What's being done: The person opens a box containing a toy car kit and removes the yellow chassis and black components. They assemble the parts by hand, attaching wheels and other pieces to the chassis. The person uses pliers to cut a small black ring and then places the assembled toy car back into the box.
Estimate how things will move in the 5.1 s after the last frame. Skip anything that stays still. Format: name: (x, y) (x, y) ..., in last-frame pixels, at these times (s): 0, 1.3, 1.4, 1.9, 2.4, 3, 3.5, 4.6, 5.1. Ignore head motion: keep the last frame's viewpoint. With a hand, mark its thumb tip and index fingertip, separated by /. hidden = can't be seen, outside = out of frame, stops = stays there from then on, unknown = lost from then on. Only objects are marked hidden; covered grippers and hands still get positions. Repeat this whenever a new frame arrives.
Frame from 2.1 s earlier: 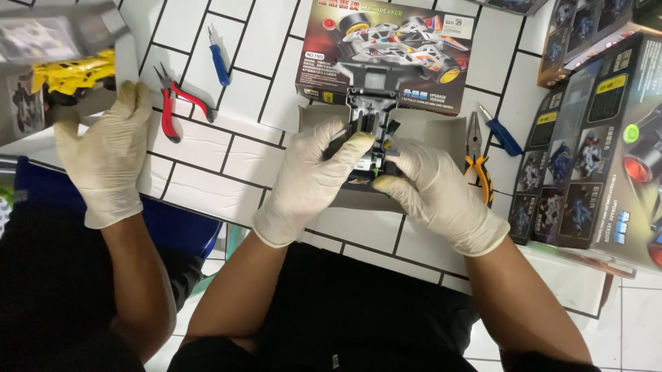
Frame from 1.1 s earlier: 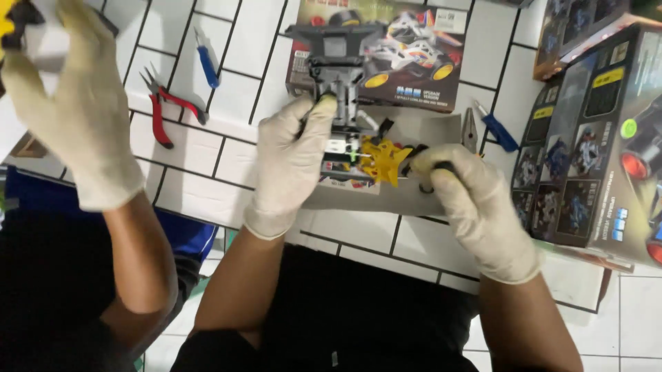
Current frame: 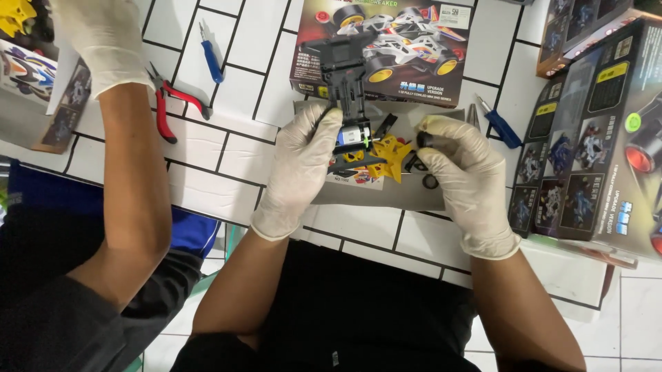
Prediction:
black toy car chassis: (346, 103) (333, 140) (333, 140) (333, 140) (333, 140) (340, 129) (339, 134) (390, 163) (396, 157)
small silver and blue motor: (352, 135) (320, 162) (320, 162) (320, 162) hidden hidden hidden (428, 164) (429, 156)
gray cardboard box tray: (374, 156) (374, 156) (374, 156) (374, 156) (374, 156) (374, 156) (374, 156) (364, 160) (378, 174)
small black wheel: (424, 138) (402, 150) (404, 150) (399, 151) (393, 137) hidden hidden hidden hidden
thin metal axle: hidden (321, 172) (321, 172) (321, 172) hidden hidden hidden (438, 150) (438, 142)
left hand: (347, 108)/(352, 119) (409, 150)/(419, 152) (411, 146)/(423, 153) (403, 137)/(416, 146) (401, 147)/(398, 137) (346, 139)/(322, 94) (341, 135)/(334, 102) (306, 118)/(309, 90) (315, 147)/(292, 110)
right hand: (417, 147)/(428, 121) (410, 159)/(413, 147) (412, 158)/(413, 146) (410, 155)/(406, 143) (433, 146)/(427, 131) (421, 150)/(410, 133) (406, 153)/(410, 131) (435, 150)/(431, 126) (439, 144)/(434, 121)

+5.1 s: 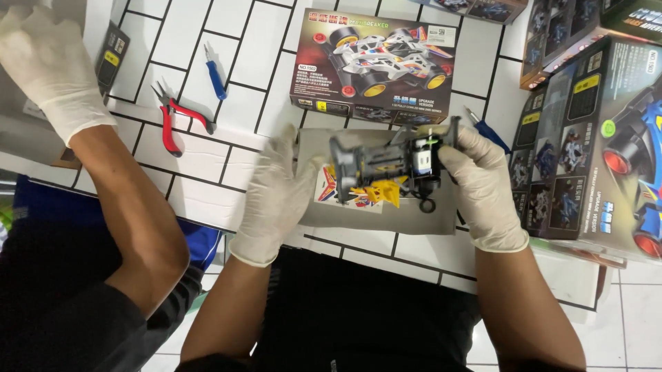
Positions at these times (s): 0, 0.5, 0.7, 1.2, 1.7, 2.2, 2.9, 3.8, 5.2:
black toy car chassis: (393, 162) (375, 180) (379, 176) (375, 195) (340, 183) (363, 193) (373, 191) (373, 191) (336, 175)
small silver and blue motor: (423, 160) (389, 167) (393, 162) hidden hidden hidden (384, 177) (384, 175) hidden
small black wheel: (425, 186) (422, 181) (421, 180) (418, 175) (450, 157) (432, 177) (434, 178) (439, 176) (448, 158)
thin metal axle: (431, 147) (386, 155) (387, 148) (392, 167) (368, 148) (387, 169) (396, 166) (394, 168) (408, 149)
left hand: (316, 155)/(294, 121) (398, 188)/(402, 172) (397, 178)/(396, 157) (406, 175)/(402, 159) (363, 162)/(371, 140) (403, 178)/(393, 155) (374, 184)/(377, 160) (380, 165)/(389, 160) (345, 149)/(350, 139)
right hand: (433, 150)/(427, 129) (423, 158)/(405, 124) (403, 173)/(394, 155) (397, 186)/(394, 184) (440, 164)/(424, 159) (404, 177)/(402, 180) (404, 177)/(407, 180) (406, 177)/(409, 178) (418, 157)/(412, 155)

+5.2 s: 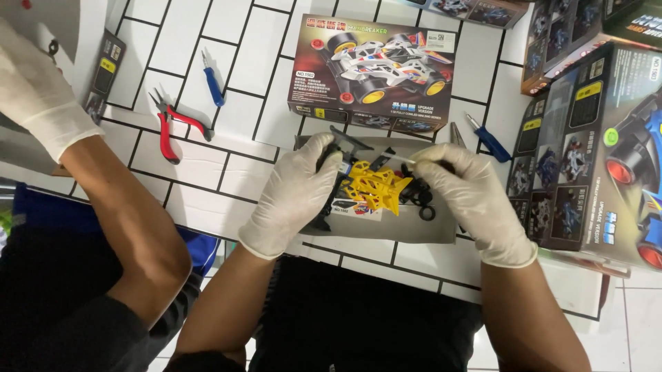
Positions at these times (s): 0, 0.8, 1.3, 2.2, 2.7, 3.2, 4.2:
small black wheel: (444, 167) (421, 172) (406, 181) (403, 171) (400, 170) (400, 164) (399, 154)
left hand: (340, 158)/(345, 147) (334, 155)/(325, 132) (404, 157)/(417, 156) (395, 157)/(413, 158) (389, 156)/(411, 158) (396, 149)/(409, 146) (328, 156)/(314, 148)
right hand: (413, 166)/(408, 165) (404, 180)/(397, 151) (388, 192)/(401, 162) (406, 173)/(404, 158) (402, 173)/(402, 158) (416, 163)/(412, 151) (430, 161)/(428, 142)

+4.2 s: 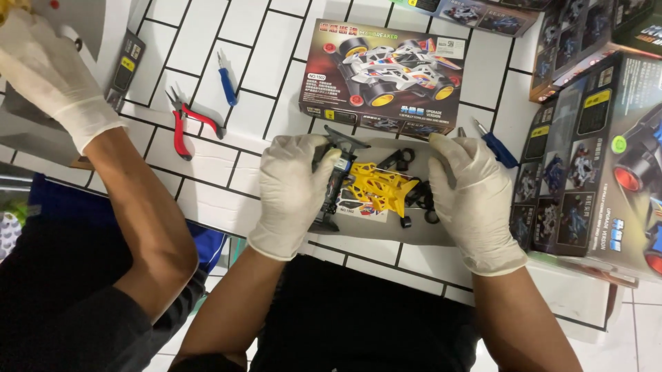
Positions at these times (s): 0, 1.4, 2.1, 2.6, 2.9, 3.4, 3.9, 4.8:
black toy car chassis: (332, 181) (333, 177) (383, 170) (404, 159) (408, 162) (399, 169) (366, 177) (332, 181)
small silver and blue motor: (341, 164) (341, 163) hidden hidden hidden (433, 185) (422, 170) (403, 191)
left hand: (335, 156)/(321, 148) (335, 174)/(323, 130) (379, 184)/(386, 141) (397, 189)/(399, 138) (396, 186)/(406, 134) (381, 176)/(391, 128) (356, 173)/(364, 153) (415, 202)/(410, 169)
right hand: (435, 164)/(434, 145) (426, 164)/(423, 158) (381, 180)/(388, 166) (390, 170)/(402, 167) (396, 170)/(406, 166) (411, 169)/(419, 169) (430, 168)/(431, 163) (416, 204)/(426, 187)

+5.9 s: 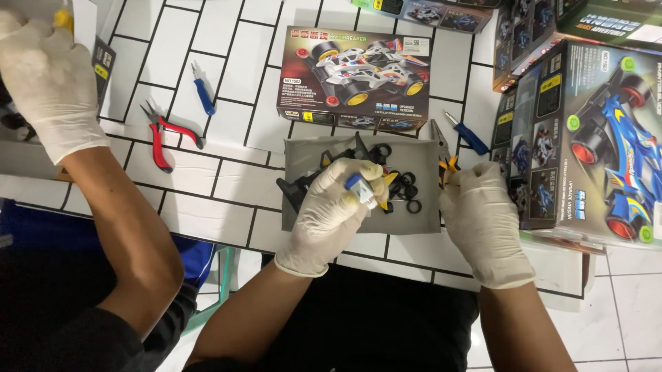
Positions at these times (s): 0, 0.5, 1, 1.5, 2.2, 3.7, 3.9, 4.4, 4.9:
orange and black pliers: (447, 163) (455, 168) (429, 202) (398, 231) (397, 226) (378, 233) (378, 234) (383, 243) (400, 280)
small silver and blue motor: (361, 190) (356, 179) (346, 156) (350, 152) (355, 158) (349, 158) (349, 160) (355, 166) (348, 161)
left hand: (357, 196)/(372, 166) (382, 187)/(382, 168) (354, 161)/(370, 169) (354, 152)/(380, 143) (361, 162)/(386, 156) (347, 167)/(383, 167) (346, 166)/(381, 166) (351, 171)/(403, 187) (218, 129)/(243, 131)
right hand: (443, 198)/(454, 186) (452, 188)/(458, 186) (457, 217)/(428, 227) (433, 256)/(412, 231) (435, 253)/(426, 226) (395, 246)/(358, 262) (391, 250)/(356, 260) (399, 260)/(359, 259) (404, 284)/(372, 295)

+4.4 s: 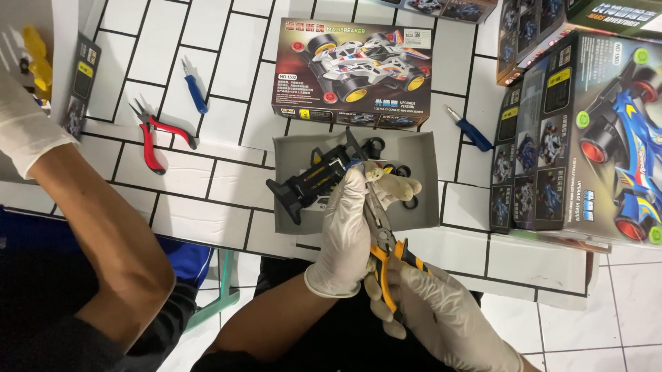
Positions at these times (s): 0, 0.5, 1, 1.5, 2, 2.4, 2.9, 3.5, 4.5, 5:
black toy car chassis: (314, 177) (314, 177) (314, 177) (314, 177) (314, 177) (314, 177) (324, 172) (331, 169) (349, 112) (352, 126)
orange and black pliers: (387, 246) (403, 283) (421, 240) (453, 224) (464, 185) (453, 178) (451, 164) (442, 160) (446, 160) (449, 159)
small silver and blue motor: (357, 166) (349, 160) (341, 155) (356, 159) (391, 174) (396, 161) (389, 163) (389, 163) hidden hidden
left hand: (352, 172)/(407, 187) (211, 128)/(237, 130) (325, 154)/(351, 150) (364, 168)/(376, 152) (391, 182)/(385, 168) (396, 169)/(393, 153) (308, 158)/(307, 136) (320, 168)/(322, 136) (298, 107)/(283, 83) (329, 153)/(327, 127)
right hand: (403, 263)/(362, 261) (408, 287)/(374, 296) (435, 257)/(429, 276) (471, 253)/(451, 282) (463, 207)/(459, 226) (450, 197)/(455, 184) (447, 185)/(464, 164) (436, 199)/(460, 159) (397, 139)/(389, 128) (376, 169)/(379, 151)

